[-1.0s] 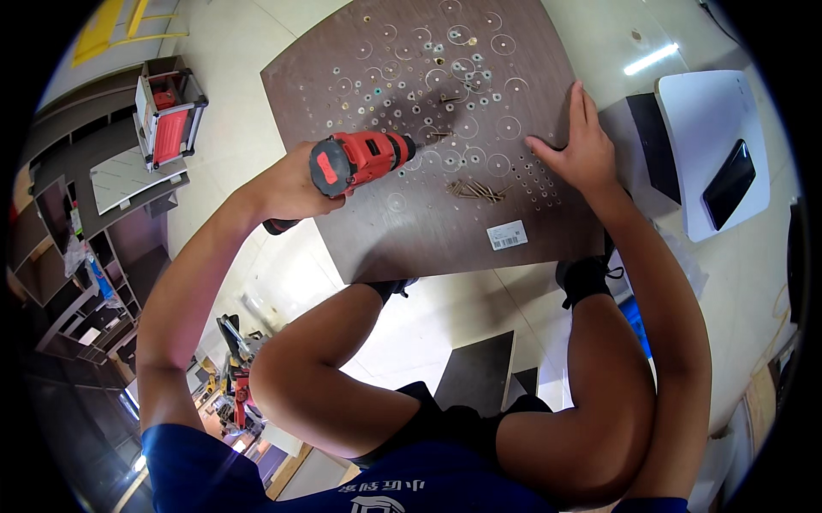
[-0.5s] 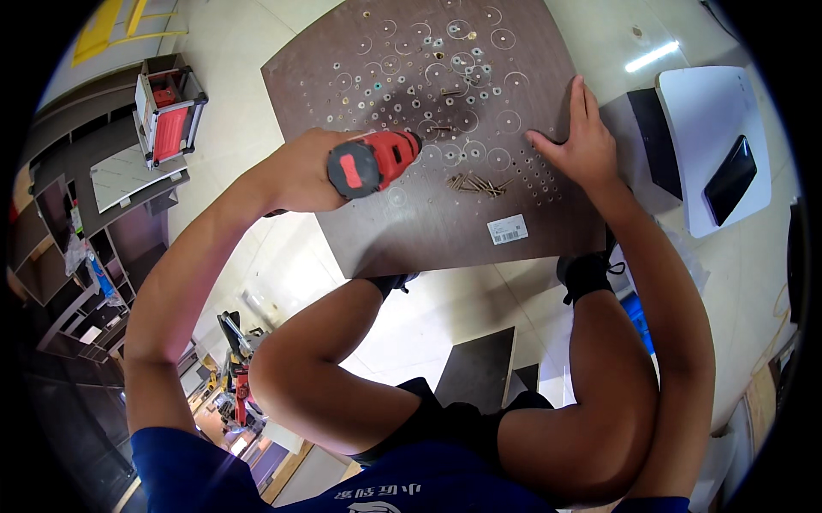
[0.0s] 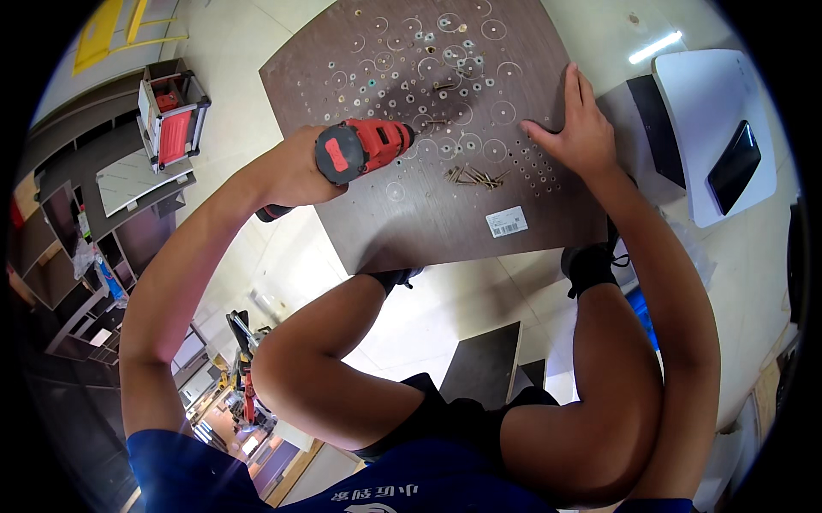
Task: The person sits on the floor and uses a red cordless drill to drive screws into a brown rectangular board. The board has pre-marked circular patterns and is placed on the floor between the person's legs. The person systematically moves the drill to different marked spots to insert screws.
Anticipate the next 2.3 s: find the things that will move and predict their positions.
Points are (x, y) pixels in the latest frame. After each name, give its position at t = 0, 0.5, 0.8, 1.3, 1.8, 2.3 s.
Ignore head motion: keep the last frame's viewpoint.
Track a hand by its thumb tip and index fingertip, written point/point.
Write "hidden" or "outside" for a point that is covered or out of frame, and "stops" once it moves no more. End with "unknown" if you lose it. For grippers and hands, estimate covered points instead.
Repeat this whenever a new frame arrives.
red cordless drill: (361, 147) (356, 151) (343, 162) (352, 190) (318, 169) (275, 312)
left hand: (339, 186)/(348, 163) (331, 186)/(340, 168) (325, 202)/(342, 174) (340, 226)/(358, 198) (334, 216)/(347, 187) (283, 309)/(292, 288)
right hand: (528, 122)/(574, 64) (525, 121)/(571, 63) (527, 122)/(572, 63) (529, 120)/(574, 63) (534, 118)/(574, 63) (439, 114)/(435, 63)

